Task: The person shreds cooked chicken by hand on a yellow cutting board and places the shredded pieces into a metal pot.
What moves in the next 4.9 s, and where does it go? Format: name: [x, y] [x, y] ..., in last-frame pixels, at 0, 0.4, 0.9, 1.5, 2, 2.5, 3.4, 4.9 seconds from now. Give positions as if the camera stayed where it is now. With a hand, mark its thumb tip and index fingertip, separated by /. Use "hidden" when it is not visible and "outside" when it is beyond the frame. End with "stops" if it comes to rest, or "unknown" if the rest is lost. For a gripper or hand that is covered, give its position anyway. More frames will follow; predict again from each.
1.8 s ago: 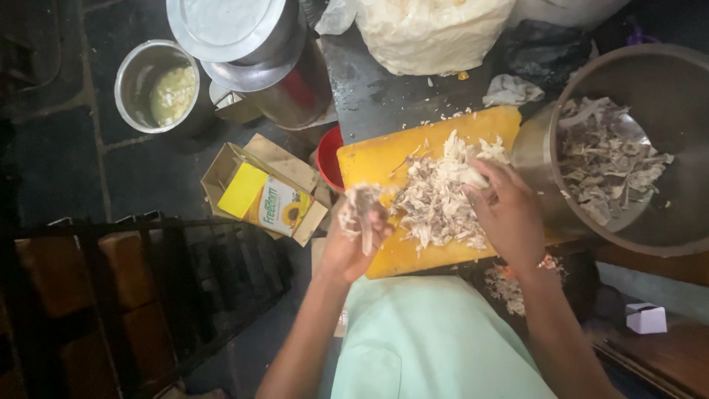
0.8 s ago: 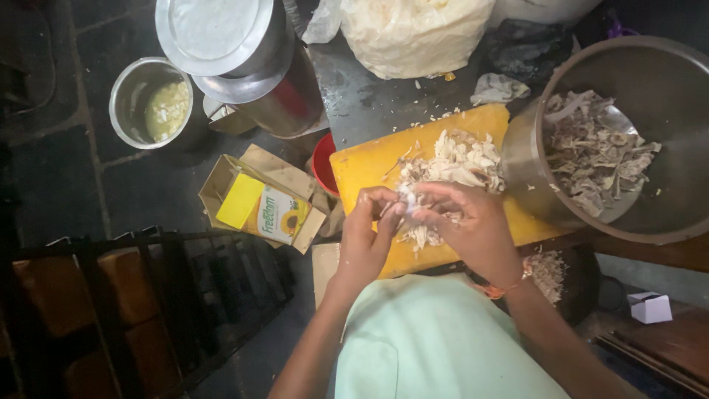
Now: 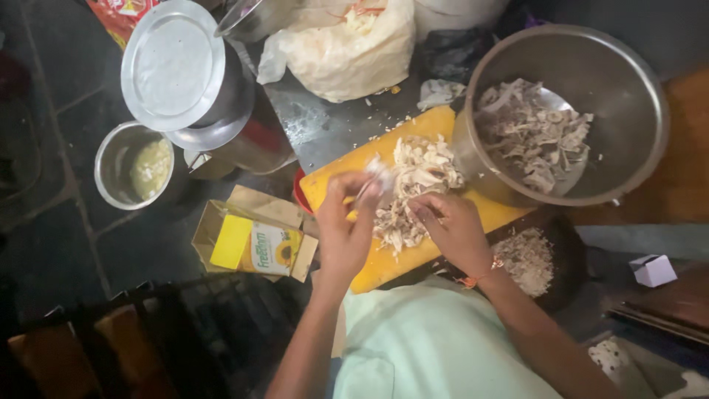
bony chicken scrap: [378, 176] [600, 114] hidden hidden hidden hidden hidden hidden
pile of shredded chicken: [414, 183] [414, 183] [398, 204] [407, 216] [411, 181] [411, 181] [411, 181] [418, 185]
small cooked chicken piece: hidden hidden hidden hidden [351, 218] [373, 217] [369, 217] [385, 224]
left hand: [378, 189]/[375, 178] [502, 124]/[489, 71] [335, 231]/[333, 224] [312, 262]/[309, 257] [340, 233]/[336, 220] [362, 227]/[362, 218] [362, 218]/[365, 215] [379, 222]/[375, 211]
right hand: [417, 209]/[413, 202] [443, 206]/[438, 202] [415, 194]/[410, 188] [367, 185]/[370, 180] [361, 214]/[360, 207] [389, 210]/[391, 209] [383, 220]/[379, 216] [395, 236]/[394, 215]

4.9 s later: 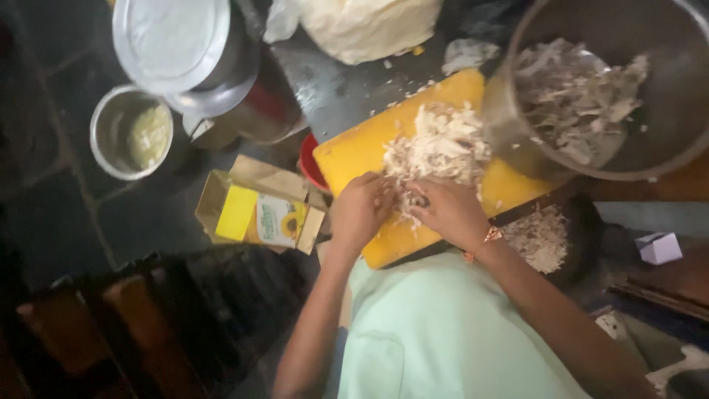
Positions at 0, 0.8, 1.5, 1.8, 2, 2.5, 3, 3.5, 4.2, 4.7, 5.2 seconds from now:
pile of shredded chicken: [436, 155] [429, 150] [417, 186] [415, 183] [411, 190] [433, 151] stops
small cooked chicken piece: hidden hidden [418, 158] [435, 144] [415, 160] [404, 177] [404, 165] [397, 156] [385, 154] [419, 175] [394, 178]
left hand: [395, 194]/[391, 183] [391, 221]/[384, 213] [380, 219]/[376, 217] [374, 218]/[366, 206] [394, 209]/[372, 178] [406, 194]/[400, 169] [411, 171]/[415, 151] [403, 160]/[413, 145] [394, 158]/[397, 144] [416, 181]/[419, 181] [392, 177]/[399, 176]
right hand: [411, 209]/[410, 187] [395, 192]/[399, 183] [413, 158]/[416, 162] [428, 142]/[428, 146] [409, 160]/[411, 163] [405, 174]/[412, 176] [416, 169]/[419, 165] [419, 178]/[418, 170] [434, 166]/[433, 162] [432, 175]/[431, 165] [416, 199]/[400, 175]

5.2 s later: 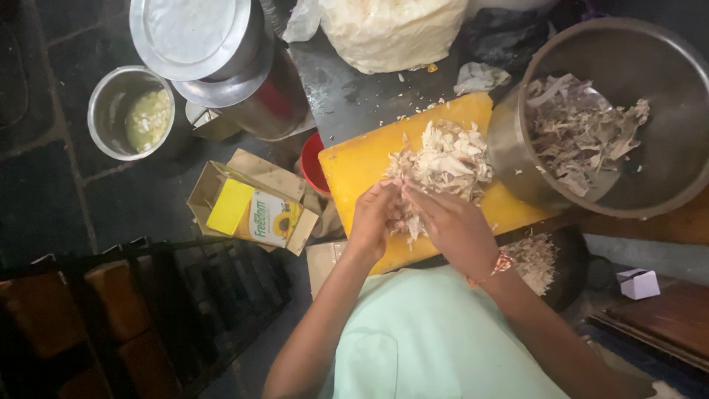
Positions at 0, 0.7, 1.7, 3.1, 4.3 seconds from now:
small cooked chicken piece: [399, 188] [419, 205] [404, 202] [402, 202] [400, 196]
left hand: [396, 187]/[403, 187] [416, 212]/[421, 202] [402, 203]/[412, 214] [401, 207]/[410, 213] [396, 200]/[395, 200]
right hand: [419, 212]/[406, 187] [427, 204]/[442, 202] [415, 196]/[413, 193] [409, 199]/[410, 177] [414, 196]/[419, 184]

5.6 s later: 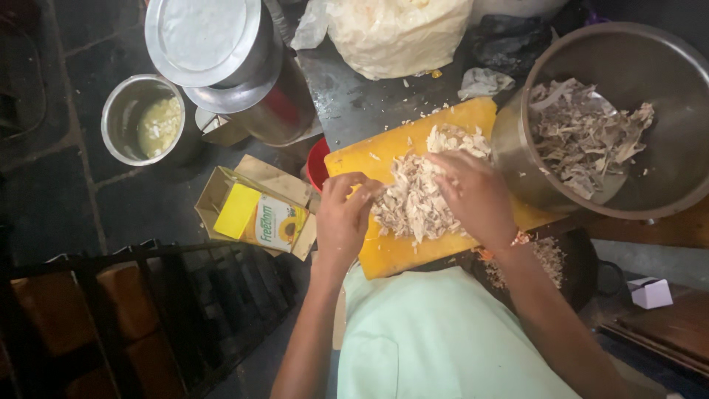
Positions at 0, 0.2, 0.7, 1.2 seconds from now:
small cooked chicken piece: [377, 193] [395, 192] [381, 194] [402, 203]
left hand: [373, 198]/[378, 185] [387, 206]/[392, 193] [380, 194]/[386, 197] [401, 207]/[412, 206]
right hand: [433, 184]/[423, 162] [418, 209]/[407, 187] [424, 193]/[423, 191] [408, 202]/[416, 187]

